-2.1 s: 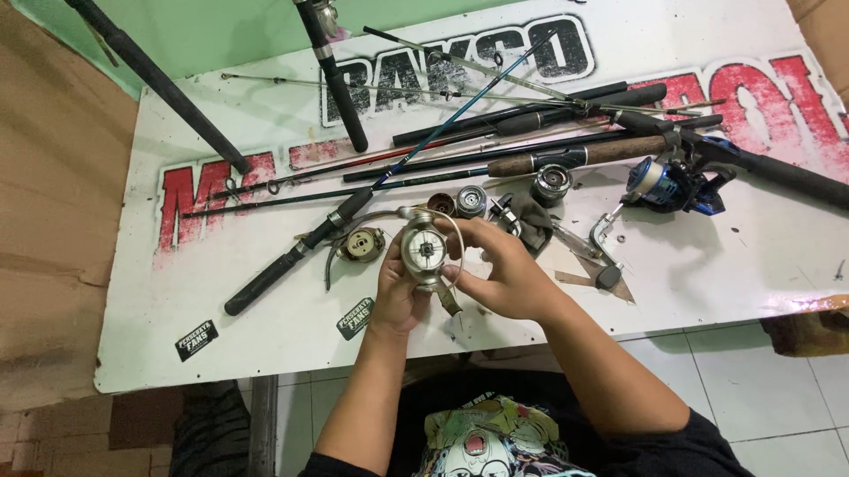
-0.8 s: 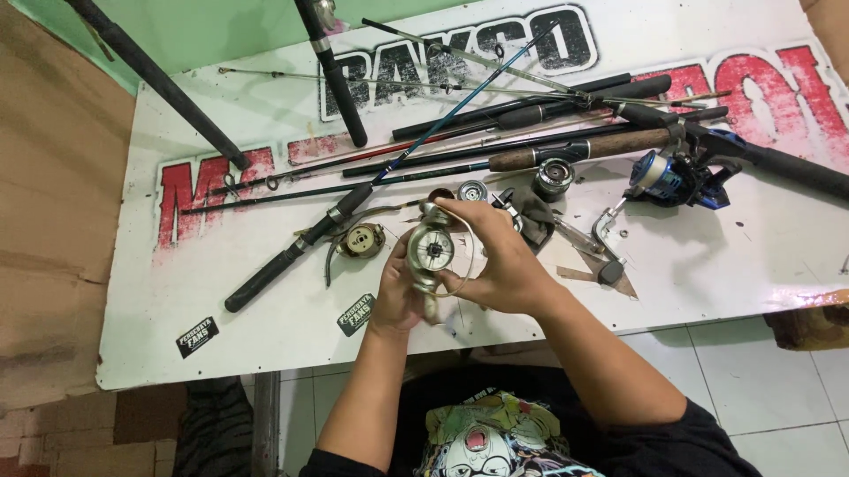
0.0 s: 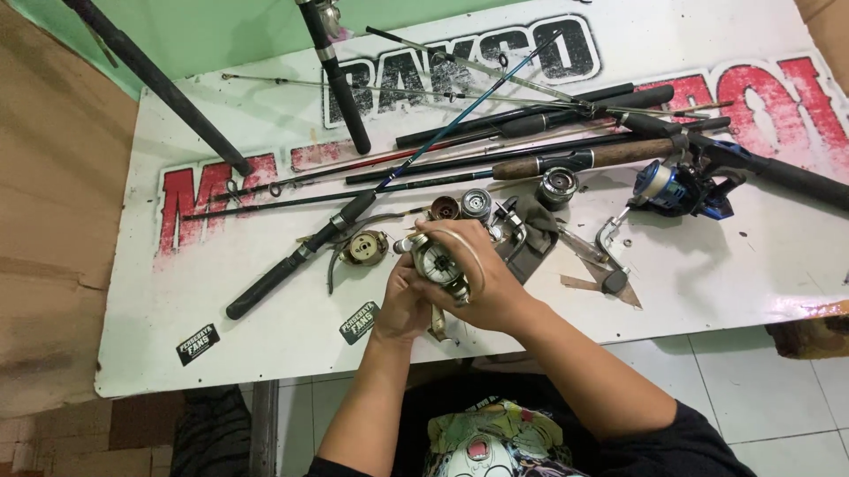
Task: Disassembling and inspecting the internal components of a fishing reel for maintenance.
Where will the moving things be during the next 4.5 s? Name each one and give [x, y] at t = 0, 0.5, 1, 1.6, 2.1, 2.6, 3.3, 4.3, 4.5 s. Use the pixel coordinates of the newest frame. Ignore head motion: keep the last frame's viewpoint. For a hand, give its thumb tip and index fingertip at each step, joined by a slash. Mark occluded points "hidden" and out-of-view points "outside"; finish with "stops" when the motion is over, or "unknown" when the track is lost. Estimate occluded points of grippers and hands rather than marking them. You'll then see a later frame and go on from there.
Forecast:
silver reel rotor with bail wire: [438, 264] [440, 262] [435, 260] [432, 258] [437, 241] [442, 233] [437, 235] stops
metal fishing reel body: [432, 293] [436, 294] [433, 287] [431, 289] [437, 267] hidden hidden [442, 268] [444, 271]
left hand: [420, 274]/[422, 242] [424, 274]/[424, 244] [423, 275]/[422, 243] [423, 273]/[419, 230] [428, 258]/[416, 212] [431, 255]/[430, 237] [432, 246]/[413, 219] [428, 251]/[417, 209] [408, 240]/[421, 212]
right hand: [412, 287]/[421, 228] [414, 281]/[416, 228] [429, 279]/[434, 233] [429, 277]/[428, 236] [431, 257]/[439, 218] [435, 253]/[444, 211] [431, 256]/[444, 215] [431, 259]/[457, 182] [428, 264]/[446, 196]

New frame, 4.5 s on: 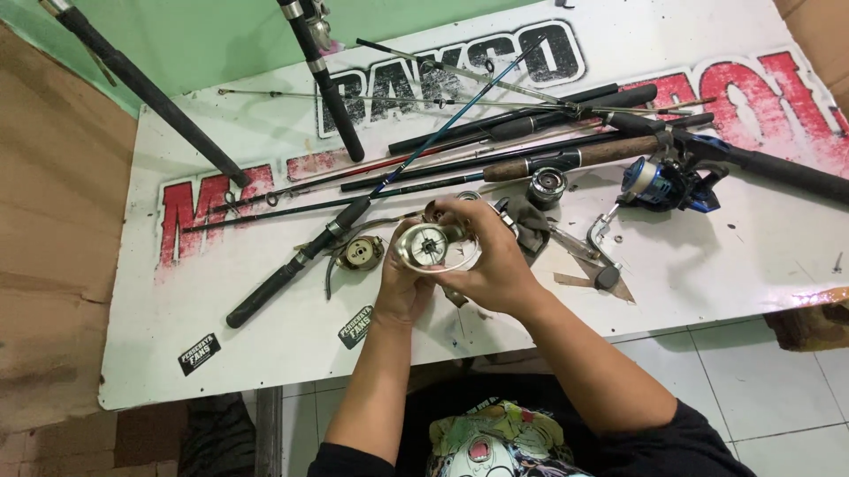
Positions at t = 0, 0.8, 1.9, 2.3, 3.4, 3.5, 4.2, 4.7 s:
silver reel rotor with bail wire: [427, 246] [432, 248] [427, 255] [435, 243] [478, 210] [475, 213] [423, 240] [423, 245]
metal fishing reel body: [439, 277] hidden [419, 286] [420, 272] [424, 234] [418, 234] [417, 267] [419, 273]
left hand: [402, 248]/[415, 220] [426, 261]/[415, 223] [420, 245]/[416, 213] [433, 262]/[412, 223] [429, 247]/[411, 222] [421, 245]/[405, 218] [393, 245]/[404, 210] [394, 244]/[405, 207]
right hand: [421, 269]/[435, 203] [429, 266]/[430, 218] [422, 275]/[422, 231] [431, 265]/[436, 217] [481, 221]/[483, 194] [474, 228]/[479, 195] [427, 254]/[427, 220] [425, 255]/[426, 223]

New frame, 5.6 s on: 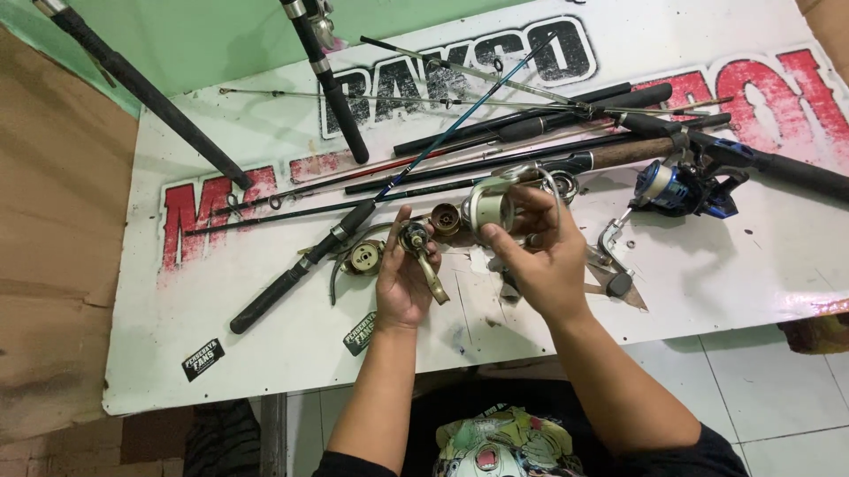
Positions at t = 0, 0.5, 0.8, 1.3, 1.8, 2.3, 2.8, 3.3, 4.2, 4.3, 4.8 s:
silver reel rotor with bail wire: [492, 208] [449, 241] [451, 235] [453, 233] [460, 225] [447, 238] [446, 233] [414, 235] [423, 219] [428, 222] [446, 234]
metal fishing reel body: [417, 241] [412, 238] [415, 234] [416, 236] [423, 234] [417, 242] [426, 244] [435, 245] [447, 224] [451, 230] [462, 249]
left hand: [398, 246]/[404, 207] [405, 253]/[394, 219] [417, 253]/[398, 222] [422, 253]/[399, 223] [427, 253]/[405, 226] [438, 256]/[416, 226] [446, 253]/[428, 224] [426, 248]/[415, 228] [426, 250]/[423, 217] [432, 251]/[429, 216] [450, 250]/[447, 221]
right hand: [480, 232]/[511, 192] [439, 261]/[465, 225] [439, 252]/[468, 221] [443, 248]/[471, 214] [447, 243]/[476, 208] [434, 252]/[455, 217] [438, 254]/[454, 216] [435, 258]/[437, 225] [495, 253]/[493, 229] [482, 252]/[486, 216] [468, 242]/[461, 196]

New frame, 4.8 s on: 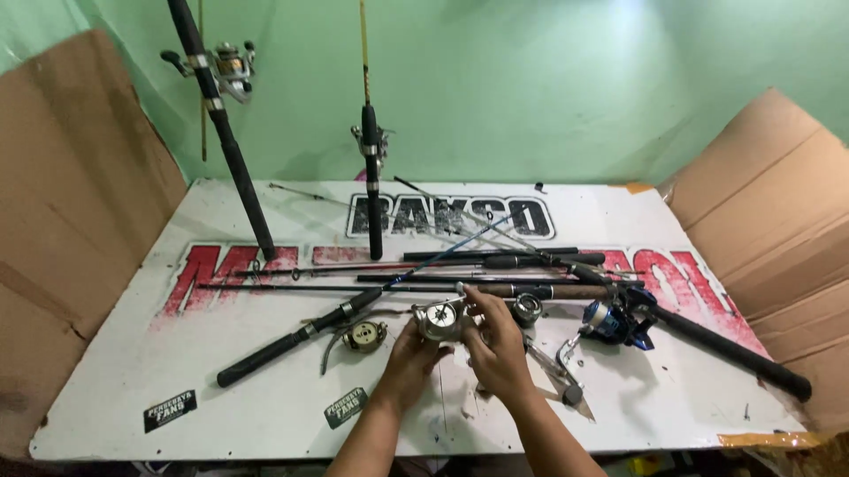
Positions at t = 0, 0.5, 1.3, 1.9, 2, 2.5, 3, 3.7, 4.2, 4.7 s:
silver reel rotor with bail wire: [442, 319] [443, 322] [446, 327] [430, 323] [432, 333] [441, 319] [442, 315] [428, 296] [436, 300] [436, 300]
metal fishing reel body: [448, 339] [444, 342] [445, 322] [446, 311] [447, 316] [424, 308] [423, 323] [414, 309] stops
left hand: [439, 338]/[438, 314] [436, 337]/[444, 316] [452, 352]/[449, 331] [436, 338]/[422, 311] [423, 331]/[432, 317] [438, 338]/[438, 316] [443, 334]/[433, 313] [438, 314]/[420, 295] [440, 317]/[425, 300] [440, 319]/[424, 301]
right hand: [464, 324]/[464, 286] [466, 334]/[474, 306] [468, 332]/[468, 313] [455, 334]/[460, 314] [457, 334]/[460, 315] [463, 321]/[460, 303] [461, 310]/[461, 294] [474, 337]/[474, 346] stops

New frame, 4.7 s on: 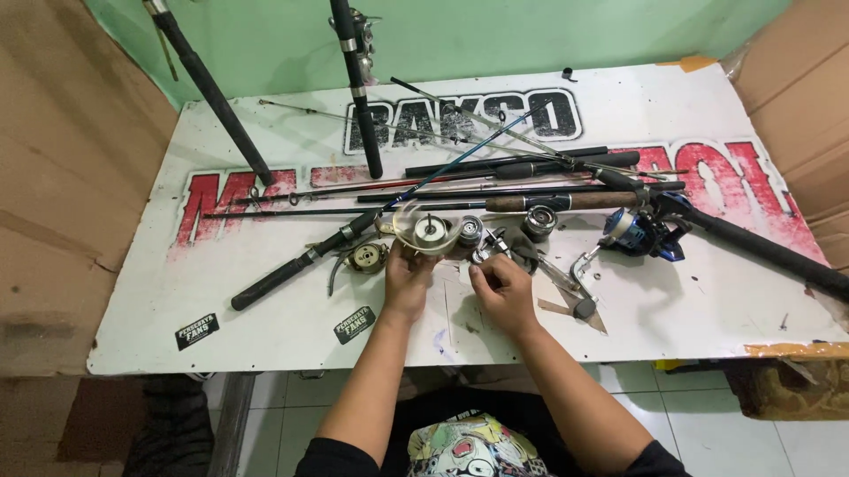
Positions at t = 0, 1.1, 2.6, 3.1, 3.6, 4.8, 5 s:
silver reel rotor with bail wire: [431, 232] [447, 246] [451, 247] [456, 247] [448, 247] [416, 245] [418, 253]
metal fishing reel body: [413, 245] [428, 254] [427, 259] [427, 255] [422, 258] [416, 265] [417, 269]
left hand: [436, 252]/[419, 234] [447, 266]/[441, 244] [450, 269]/[429, 237] [450, 271]/[436, 234] [448, 270]/[433, 233] [411, 268]/[407, 240] [399, 259]/[406, 243]
right hand: [472, 265]/[476, 279] [455, 276]/[486, 224] [475, 267]/[495, 227] [471, 261]/[478, 231] [482, 259]/[480, 237] [475, 263]/[479, 245] [504, 254]/[510, 243]

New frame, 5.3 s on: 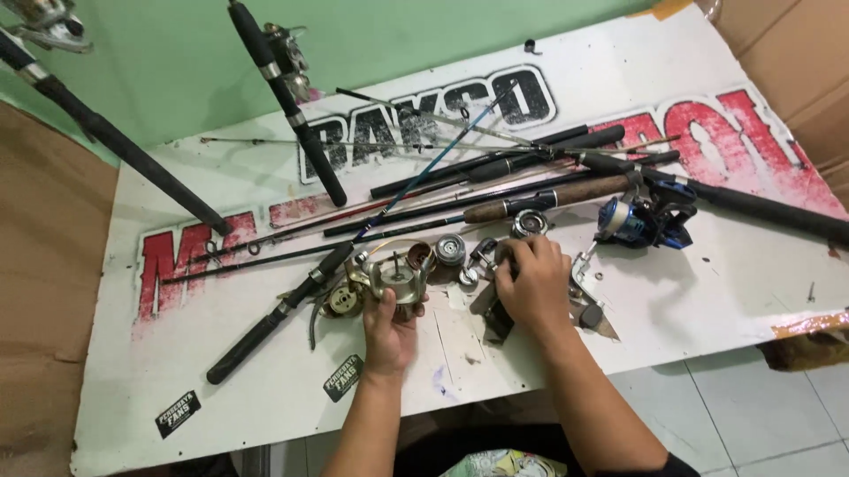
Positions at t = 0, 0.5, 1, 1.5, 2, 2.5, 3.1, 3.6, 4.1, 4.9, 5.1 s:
silver reel rotor with bail wire: [397, 281] [410, 263] [405, 268] [402, 268] [402, 266] [405, 265] [406, 262] [394, 270] [393, 274] [391, 268] [416, 253]
metal fishing reel body: [398, 307] [391, 281] [389, 282] [386, 283] [385, 281] [386, 282] [384, 280] [375, 288] [376, 291] [375, 291] [394, 271]
grey cleaning rag: [508, 256] [457, 259] [402, 278] [402, 279] [399, 277] [401, 274] [400, 273] [392, 280] [401, 272] [398, 274] [434, 265]
left hand: [385, 290]/[390, 271] [406, 273]/[391, 257] [410, 286]/[398, 261] [408, 284]/[395, 265] [407, 280]/[397, 264] [407, 284]/[394, 265] [408, 281]/[394, 262] [402, 282]/[382, 267] [398, 287]/[381, 269] [396, 289]/[378, 267] [429, 277]/[401, 251]
right hand: [504, 262]/[506, 246] [474, 246]/[468, 238] [422, 277]/[414, 259] [420, 275]/[416, 258] [418, 273]/[413, 257] [417, 272]/[412, 259] [420, 272]/[416, 256] [414, 279]/[404, 271] [416, 281]/[412, 268] [416, 287]/[406, 277] [436, 259]/[432, 247]

